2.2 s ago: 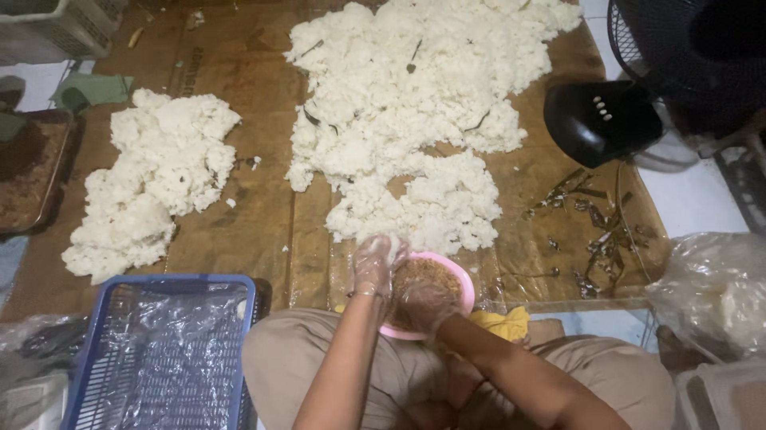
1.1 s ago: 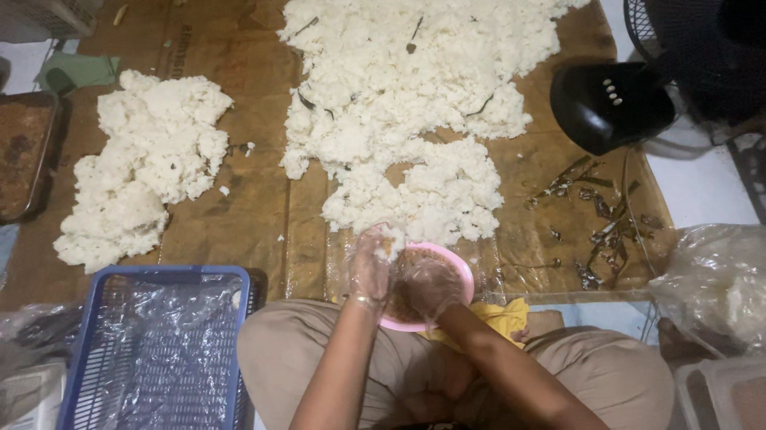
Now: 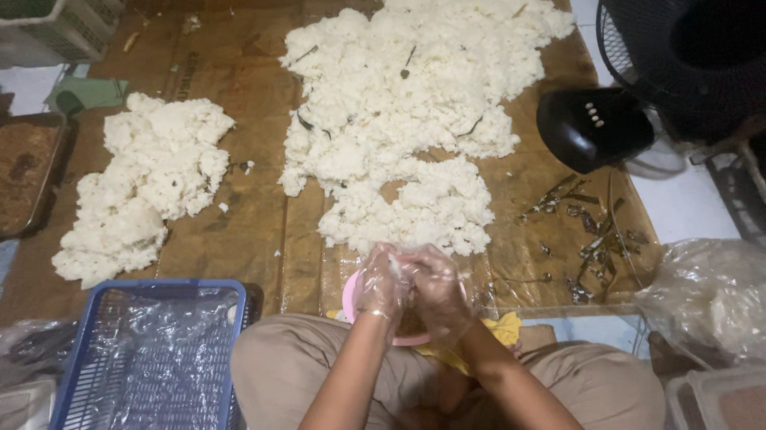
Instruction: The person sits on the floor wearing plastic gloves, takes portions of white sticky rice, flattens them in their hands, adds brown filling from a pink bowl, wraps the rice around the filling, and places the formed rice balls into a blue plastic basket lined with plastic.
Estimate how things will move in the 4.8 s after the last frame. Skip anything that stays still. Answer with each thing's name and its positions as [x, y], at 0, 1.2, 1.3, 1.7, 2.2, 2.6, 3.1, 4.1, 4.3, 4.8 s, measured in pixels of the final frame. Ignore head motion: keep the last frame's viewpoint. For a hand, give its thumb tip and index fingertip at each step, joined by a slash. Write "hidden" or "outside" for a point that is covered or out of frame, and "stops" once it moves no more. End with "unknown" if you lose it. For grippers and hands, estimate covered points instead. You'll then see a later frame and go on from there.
white sticky rice ball: [397, 268] [405, 254] [398, 242] [406, 265] [206, 301] [214, 340] [239, 328] stops
white sticky rice ball: hidden hidden hidden hidden hidden hidden hidden [377, 249] [380, 255] [398, 251]
left hand: [382, 250]/[391, 242] [395, 227]/[402, 234] [383, 224]/[403, 236] [407, 234]/[406, 239] [217, 265]/[219, 272] [211, 321]/[216, 327] [288, 237]/[285, 229] [363, 242]/[372, 239] [379, 247]/[372, 243] [398, 241]/[393, 237]
right hand: [407, 265]/[400, 256] [412, 244]/[408, 232] [420, 232]/[416, 220] [417, 261]/[414, 253] [449, 224]/[452, 216] [454, 231]/[458, 223] [451, 215]/[454, 206] [386, 286]/[382, 265] [392, 309]/[401, 305] [462, 223]/[463, 212]

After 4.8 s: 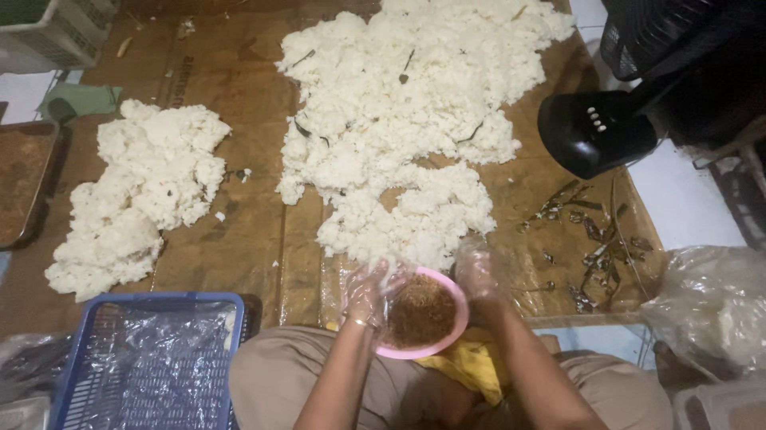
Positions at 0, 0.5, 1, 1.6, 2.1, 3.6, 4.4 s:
white sticky rice ball: [385, 274] [406, 266] [401, 277] [380, 277] [408, 278] [401, 270] [411, 260]
left hand: [384, 264]/[381, 258] [381, 251]/[407, 249] [390, 259]/[400, 253] [376, 272]/[377, 264] [403, 274]/[403, 258] [386, 245]/[393, 240] [409, 237]/[408, 235]
right hand: [449, 249]/[451, 237] [462, 256]/[468, 252] [399, 275]/[397, 261] [393, 298]/[390, 292] [421, 277]/[416, 272] [400, 269]/[389, 246] [418, 274]/[411, 261]

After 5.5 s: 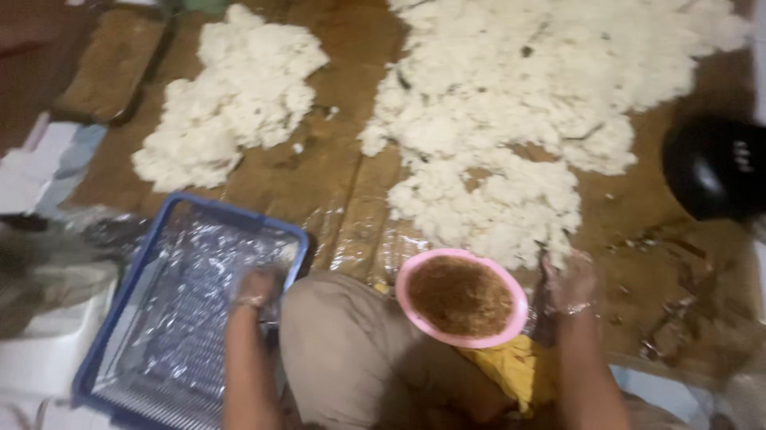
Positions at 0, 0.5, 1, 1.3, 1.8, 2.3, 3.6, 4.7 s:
white sticky rice ball: [266, 284] [282, 293] stops
white sticky rice ball: hidden hidden [489, 272] [449, 275] [444, 260] [491, 283] [501, 267] [237, 282]
left hand: [284, 266]/[286, 262] [429, 230]/[434, 217] [465, 251]/[473, 260] [431, 246]/[449, 251] [443, 256]/[435, 246] [471, 267]/[486, 260] [476, 240]/[493, 253] [250, 263]/[243, 267]
right hand: [544, 253]/[558, 251] [546, 245]/[549, 242] [490, 285]/[491, 277] [446, 286]/[450, 268] [428, 324]/[440, 305] [485, 294]/[487, 273] [516, 244]/[496, 245] [522, 257]/[523, 250]

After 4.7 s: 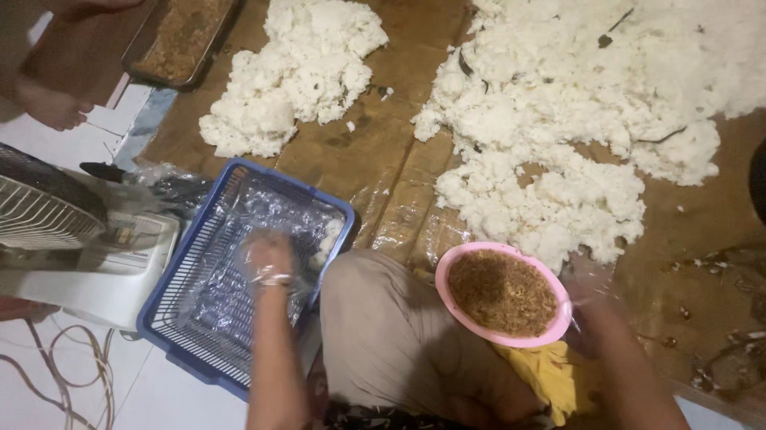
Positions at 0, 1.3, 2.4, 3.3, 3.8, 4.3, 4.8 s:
white sticky rice ball: [273, 253] [305, 283] stops
white sticky rice ball: hidden [510, 267] [525, 286] [519, 280] [531, 266] [547, 258] [317, 226]
left hand: [286, 236]/[280, 240] [498, 232]/[520, 244] [529, 267]/[536, 252] [516, 248]/[516, 251] [522, 234]/[524, 243] [522, 243]/[521, 223] [350, 223]/[340, 216]
right hand: [566, 265]/[568, 258] [509, 264]/[511, 254] [527, 277]/[526, 266] [522, 258]/[514, 248] [528, 273]/[524, 260] [560, 260]/[564, 255] [577, 248]/[584, 241]

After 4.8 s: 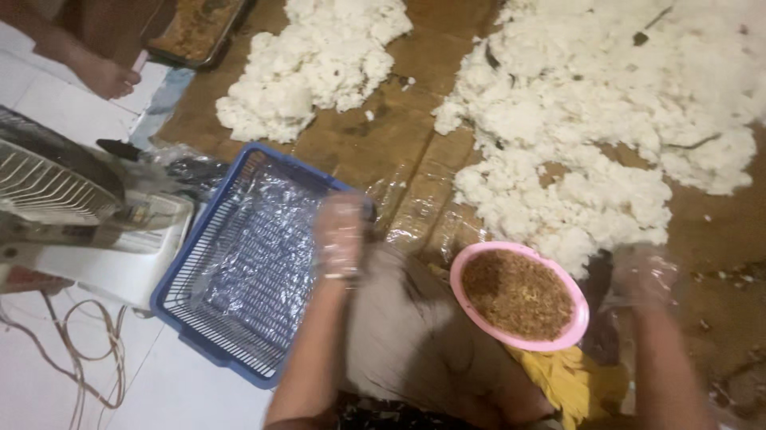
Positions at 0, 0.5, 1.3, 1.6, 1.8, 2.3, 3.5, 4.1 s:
white sticky rice ball: [340, 221] [307, 282] [316, 295] stops
white sticky rice ball: hidden hidden [614, 245] [538, 261] [525, 262] [518, 274] [532, 275] [542, 267]
left hand: [371, 218]/[361, 211] [324, 275]/[323, 275] [532, 237]/[536, 233] [530, 233]/[550, 251] [515, 237]/[541, 247] [512, 242]/[536, 252] [519, 265]/[534, 251] [511, 286]/[524, 272]
right hand: [601, 256]/[608, 249] [589, 262]/[592, 258] [596, 229]/[606, 230] [536, 277]/[546, 243] [526, 280]/[536, 250] [523, 275]/[518, 264] [552, 278]/[545, 273] [580, 285]/[574, 265]

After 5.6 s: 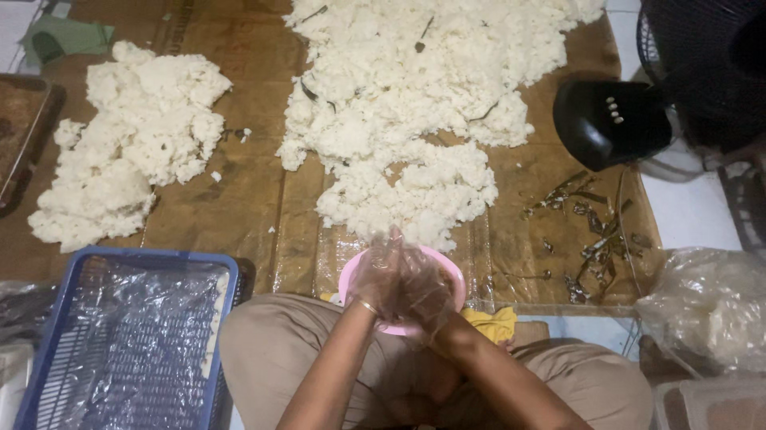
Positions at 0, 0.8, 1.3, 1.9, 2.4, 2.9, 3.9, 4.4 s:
white sticky rice ball: [395, 257] [396, 252] [388, 240] [359, 263] [192, 390] [198, 388] stops
left hand: [396, 290]/[397, 236] [391, 235]/[391, 227] [375, 230]/[390, 236] [377, 249]/[380, 248] [201, 368]/[194, 377] [350, 292]/[357, 286] [564, 419]/outside [566, 403]/[601, 417]
right hand: [386, 270]/[379, 255] [399, 254]/[390, 236] [412, 234]/[404, 219] [371, 266]/[370, 258] [462, 221]/[466, 219] [447, 232]/[447, 218] [468, 253]/[468, 236] [477, 241]/[478, 227]

